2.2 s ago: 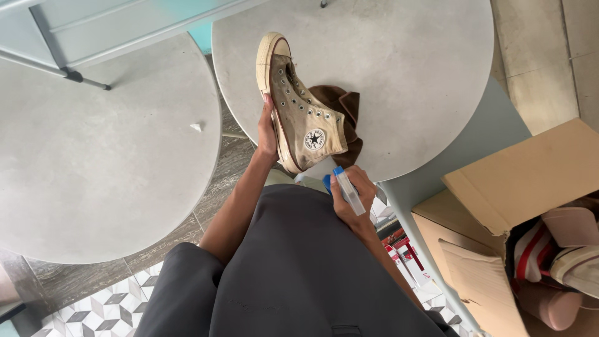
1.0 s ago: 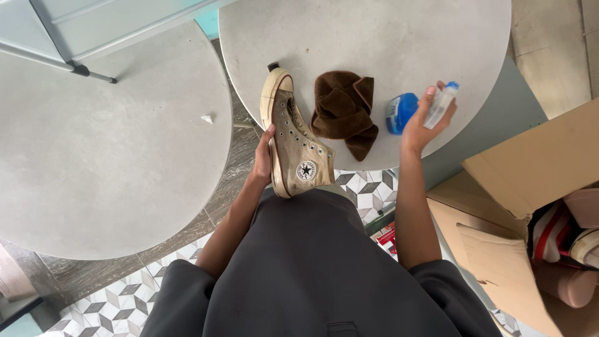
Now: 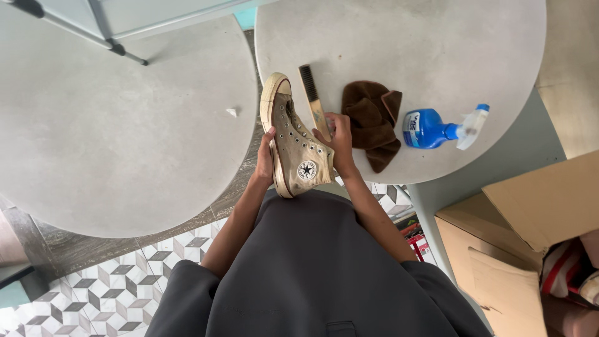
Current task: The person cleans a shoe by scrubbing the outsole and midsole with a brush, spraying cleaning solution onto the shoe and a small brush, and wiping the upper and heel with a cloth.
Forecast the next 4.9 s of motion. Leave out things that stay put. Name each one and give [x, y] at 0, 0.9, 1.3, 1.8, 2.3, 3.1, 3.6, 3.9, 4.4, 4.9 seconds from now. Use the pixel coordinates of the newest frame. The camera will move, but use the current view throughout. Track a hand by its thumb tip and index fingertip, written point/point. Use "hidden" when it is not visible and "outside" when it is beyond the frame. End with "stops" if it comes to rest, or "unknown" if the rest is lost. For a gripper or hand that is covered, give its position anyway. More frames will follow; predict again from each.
beige high-top sneaker: [292, 139] [299, 123] [315, 114] [316, 120] [306, 116] [306, 121] [297, 111] [312, 116] [309, 112] [310, 111]
long wooden brush: [314, 103] [310, 106] [305, 127] [311, 145] [309, 167] [313, 172] [317, 180] [310, 136] [315, 150] [325, 162]
left hand: [271, 130]/[294, 130] [277, 112]/[298, 107] [287, 107]/[303, 107] [285, 108]/[298, 104] [274, 100]/[281, 94] [278, 113]/[280, 112] [270, 94]/[270, 82] [284, 101]/[284, 87] stops
right hand: [314, 131]/[326, 116] [311, 145]/[327, 110] [299, 166]/[310, 132] [314, 189]/[320, 149] [315, 209]/[316, 161] [314, 207]/[319, 174] [322, 210]/[326, 177] [316, 170]/[319, 144] [320, 182]/[325, 154] [329, 190]/[332, 163]

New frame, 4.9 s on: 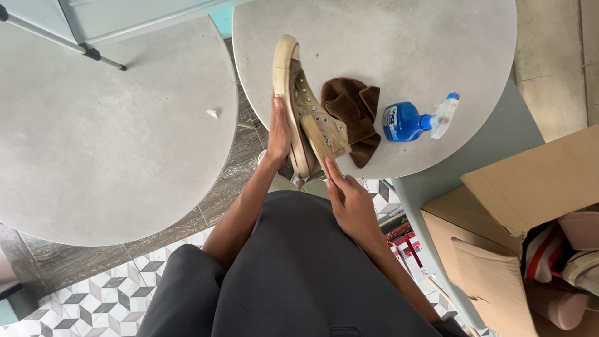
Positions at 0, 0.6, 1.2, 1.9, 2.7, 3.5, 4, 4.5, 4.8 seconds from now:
beige high-top sneaker: [303, 110] [301, 111] [309, 119] [320, 134] [321, 157] [318, 152] [321, 151] [319, 155] [310, 154]
long wooden brush: [323, 157] [336, 157] [320, 153] [322, 141] [333, 131] [329, 137] [337, 129] [330, 121] [315, 143]
left hand: [279, 106]/[279, 93] [280, 106]/[279, 95] [283, 112]/[284, 100] [301, 123]/[296, 101] [311, 145]/[303, 124] [306, 139]/[299, 116] [304, 140]/[299, 119] [305, 142]/[297, 121] [297, 141]/[289, 121]
right hand: [329, 184]/[330, 158] [340, 183]/[341, 159] [327, 183]/[327, 161] [322, 175]/[328, 149] [337, 161]/[343, 135] [328, 173]/[333, 146] [335, 161]/[339, 135] [330, 153]/[334, 130] [322, 172]/[324, 146]

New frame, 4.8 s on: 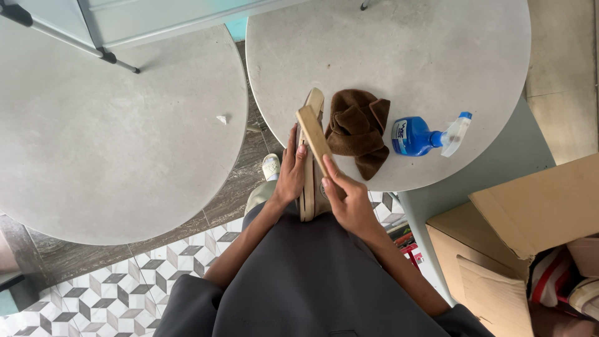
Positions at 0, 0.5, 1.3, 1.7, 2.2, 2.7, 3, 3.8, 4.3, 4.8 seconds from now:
beige high-top sneaker: [314, 159] [310, 158] [327, 160] [323, 162] [318, 158] [311, 160] [318, 160] [275, 150] [283, 141] [307, 138]
long wooden brush: [319, 150] [315, 142] [343, 115] [333, 136] [324, 153] [310, 158] [321, 115] [301, 98] [289, 100] [289, 100]
brown cloth: [359, 129] [359, 129] [359, 129] [359, 129] [359, 129] [359, 129] [359, 129] [359, 129] [338, 125] [345, 128]
left hand: [301, 146]/[294, 125] [298, 143]/[293, 122] [309, 148]/[303, 127] [310, 148]/[301, 127] [306, 146]/[298, 125] [297, 146]/[292, 126] [300, 147]/[294, 126] [246, 130]/[249, 123] [252, 120]/[271, 120] [284, 115]/[292, 103]
right hand: [325, 179]/[329, 153] [322, 171]/[328, 143] [337, 151]/[344, 129] [332, 170]/[335, 145] [328, 185]/[331, 158] [323, 186]/[326, 161] [327, 143]/[333, 122] [311, 129]/[315, 98] [328, 153]/[328, 132] [368, 140]/[367, 142]

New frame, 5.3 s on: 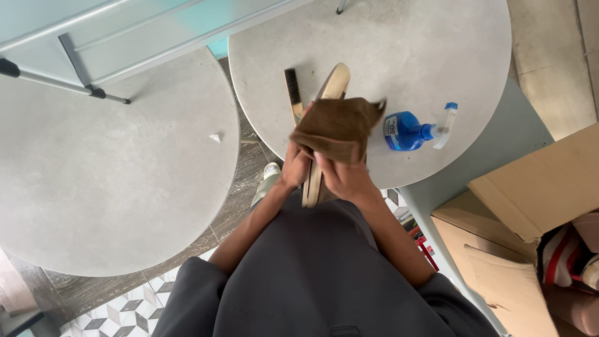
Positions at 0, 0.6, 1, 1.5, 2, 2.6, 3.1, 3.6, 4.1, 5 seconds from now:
beige high-top sneaker: [321, 145] [328, 164] [325, 163] [334, 163] [325, 168] [326, 173] [328, 178] [323, 153] [312, 143] [313, 146]
brown cloth: [337, 129] [347, 105] [337, 115] [350, 84] [341, 109] [323, 106] [353, 121] [313, 159] [304, 154] [310, 172]
left hand: [317, 140]/[310, 110] [324, 155]/[309, 121] [335, 178]/[313, 130] [337, 172]/[316, 125] [314, 155]/[306, 125] [319, 153]/[306, 126] [305, 150]/[312, 134] [313, 169]/[313, 144] [299, 139]/[301, 125] [309, 152]/[295, 124]
right hand: [326, 161]/[318, 148] [326, 124]/[328, 110] [315, 134]/[313, 115] [353, 98]/[352, 70] [332, 125]/[330, 105] [322, 131]/[324, 100] [395, 103]/[375, 85] [306, 176]/[313, 139] [308, 170]/[303, 143] [299, 185]/[308, 139]

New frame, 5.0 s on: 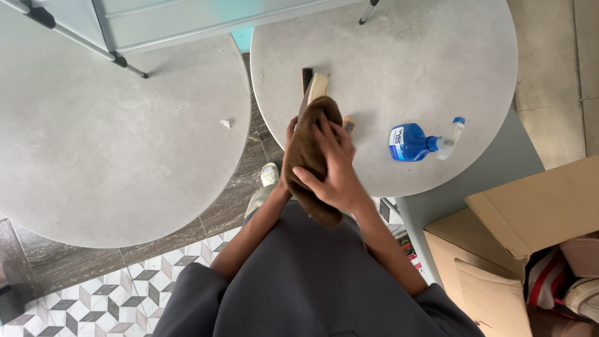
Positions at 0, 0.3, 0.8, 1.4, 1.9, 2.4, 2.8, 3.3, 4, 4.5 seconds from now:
beige high-top sneaker: [314, 140] [303, 136] [305, 140] [323, 173] [310, 155] [313, 159] [309, 151] [292, 151] [273, 160] [273, 165]
brown cloth: [314, 157] [312, 162] [368, 160] [332, 129] [390, 116] [337, 122] [351, 137] [316, 119] [284, 110] [312, 178]
left hand: [310, 145]/[299, 117] [316, 139]/[303, 113] [284, 127]/[297, 119] [320, 175]/[305, 142] [290, 140]/[314, 143] [296, 136]/[304, 134] [297, 129]/[307, 130] [280, 127]/[289, 123] [273, 145]/[273, 126] [273, 153]/[274, 131]
right hand: [298, 173]/[312, 130] [306, 187]/[308, 146] [402, 180]/[389, 150] [353, 103]/[348, 92] [428, 103]/[412, 96] [329, 128]/[328, 122] [353, 146]/[343, 137] [312, 154]/[315, 122] [293, 143]/[289, 119] [330, 188]/[319, 162]

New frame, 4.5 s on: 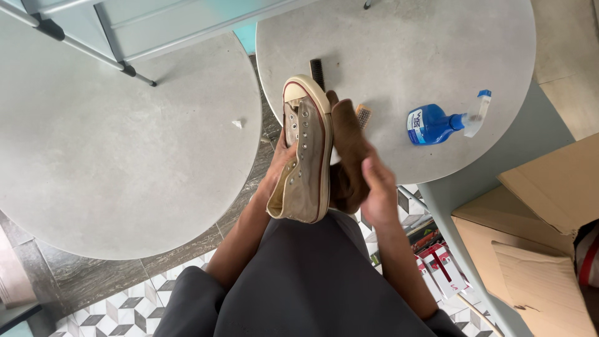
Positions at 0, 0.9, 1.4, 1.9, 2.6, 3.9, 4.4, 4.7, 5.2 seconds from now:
beige high-top sneaker: [304, 152] [298, 150] [306, 149] [313, 144] [356, 128] [354, 120] [355, 97] [368, 107] [357, 121]
brown cloth: [349, 154] [338, 178] [326, 129] [336, 174] [381, 154] [401, 128] [379, 139] [387, 123] [396, 149]
left hand: [304, 139]/[300, 120] [300, 137]/[300, 127] [315, 142]/[306, 119] [320, 133]/[295, 123] [360, 135]/[361, 123] [350, 141]/[362, 122] [351, 138]/[362, 117] [358, 147]/[380, 127] [336, 124]/[359, 118]
right hand: [370, 161]/[353, 139] [362, 193]/[338, 169] [330, 155]/[337, 107] [333, 183]/[336, 143] [379, 154]/[374, 130] [414, 129]/[402, 107] [376, 168]/[376, 132] [393, 126]/[398, 90] [419, 148]/[411, 116]

